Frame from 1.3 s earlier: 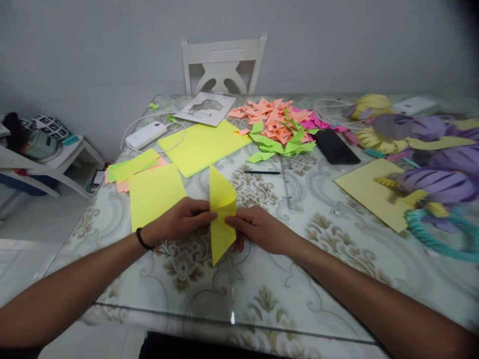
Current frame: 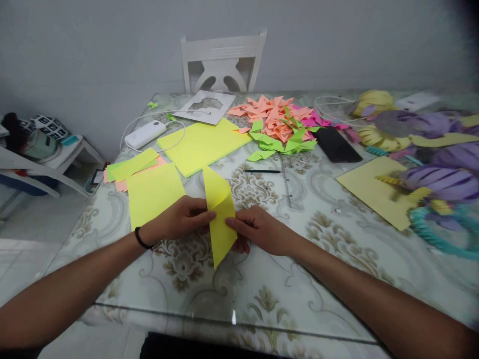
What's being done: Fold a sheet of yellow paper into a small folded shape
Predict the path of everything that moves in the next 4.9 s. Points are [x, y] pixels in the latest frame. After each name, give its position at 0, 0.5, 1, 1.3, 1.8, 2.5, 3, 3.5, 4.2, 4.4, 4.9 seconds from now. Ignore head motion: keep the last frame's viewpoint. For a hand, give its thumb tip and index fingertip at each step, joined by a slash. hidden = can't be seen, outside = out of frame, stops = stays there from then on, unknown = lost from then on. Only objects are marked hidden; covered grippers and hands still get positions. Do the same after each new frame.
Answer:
folded yellow paper: [220, 216] [221, 218] [222, 225] [221, 226] [221, 227] stops
left hand: [217, 216]/[207, 227] [218, 221]/[207, 232] [218, 227]/[211, 235] [218, 228]/[208, 239] [218, 231]/[212, 241] [216, 233]/[211, 242] [215, 234]/[209, 242] [215, 235]/[208, 242] [217, 234]/[211, 242] stops
right hand: [220, 222]/[230, 242] [221, 221]/[231, 243] [222, 223]/[231, 245] [221, 222]/[230, 245] [222, 222]/[233, 246] [222, 221]/[233, 246] [224, 218]/[233, 242] [228, 213]/[234, 239] [223, 219]/[235, 242] [223, 217]/[236, 242] [218, 228]/[230, 243]

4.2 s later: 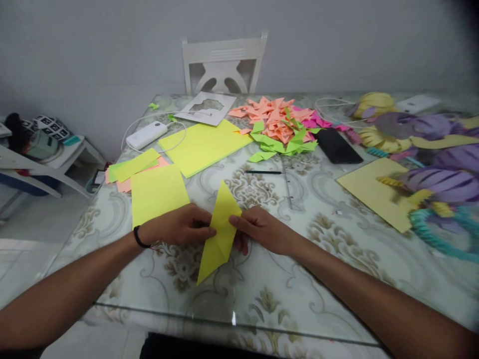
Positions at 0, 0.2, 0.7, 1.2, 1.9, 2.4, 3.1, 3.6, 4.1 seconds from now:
right hand: [224, 219]/[236, 243] [224, 218]/[237, 242] [220, 229]/[231, 244] [220, 236]/[224, 241] [221, 227]/[232, 246] [221, 233]/[228, 245] [221, 232]/[225, 243] stops

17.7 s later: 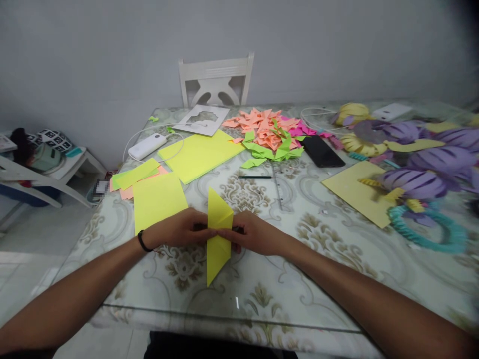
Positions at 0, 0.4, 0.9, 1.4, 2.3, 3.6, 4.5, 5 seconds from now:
folded yellow paper: [219, 234] [220, 226] [222, 226] [220, 216] [215, 222] [211, 234] [212, 236] [210, 230]
left hand: [218, 234]/[205, 240] [216, 224]/[219, 225] [216, 221]/[214, 208] [218, 220]/[225, 207] [217, 222]/[219, 225] [215, 231]/[216, 228] [215, 229]/[215, 230] [215, 224]/[215, 225]
right hand: [215, 236]/[220, 242] [218, 226]/[219, 237] [218, 226]/[223, 237] [220, 229]/[220, 233] [217, 230]/[227, 237] [218, 233]/[226, 238] [221, 236]/[229, 237] [218, 230]/[229, 239]

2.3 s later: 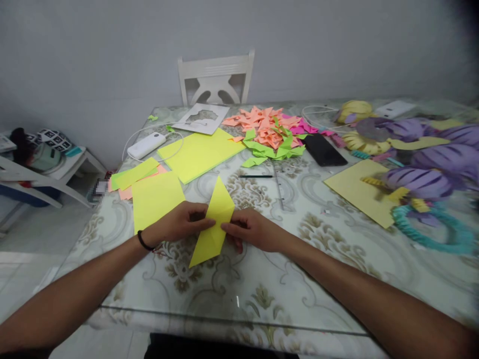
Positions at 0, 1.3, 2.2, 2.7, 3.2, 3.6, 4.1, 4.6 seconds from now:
folded yellow paper: [215, 222] [212, 234] [212, 236] [210, 230] [218, 239] [215, 234] [216, 237] [215, 239]
left hand: [217, 222]/[219, 225] [215, 232]/[217, 228] [215, 229]/[215, 230] [215, 224]/[215, 225] [216, 230]/[217, 228] [215, 228]/[216, 226] [216, 229]/[212, 232] [215, 232]/[214, 231]
right hand: [218, 231]/[228, 237] [218, 233]/[226, 238] [221, 236]/[229, 238] [218, 230]/[230, 239] [224, 237]/[238, 243] [221, 232]/[232, 238] [226, 236]/[241, 242] [230, 241]/[243, 243]

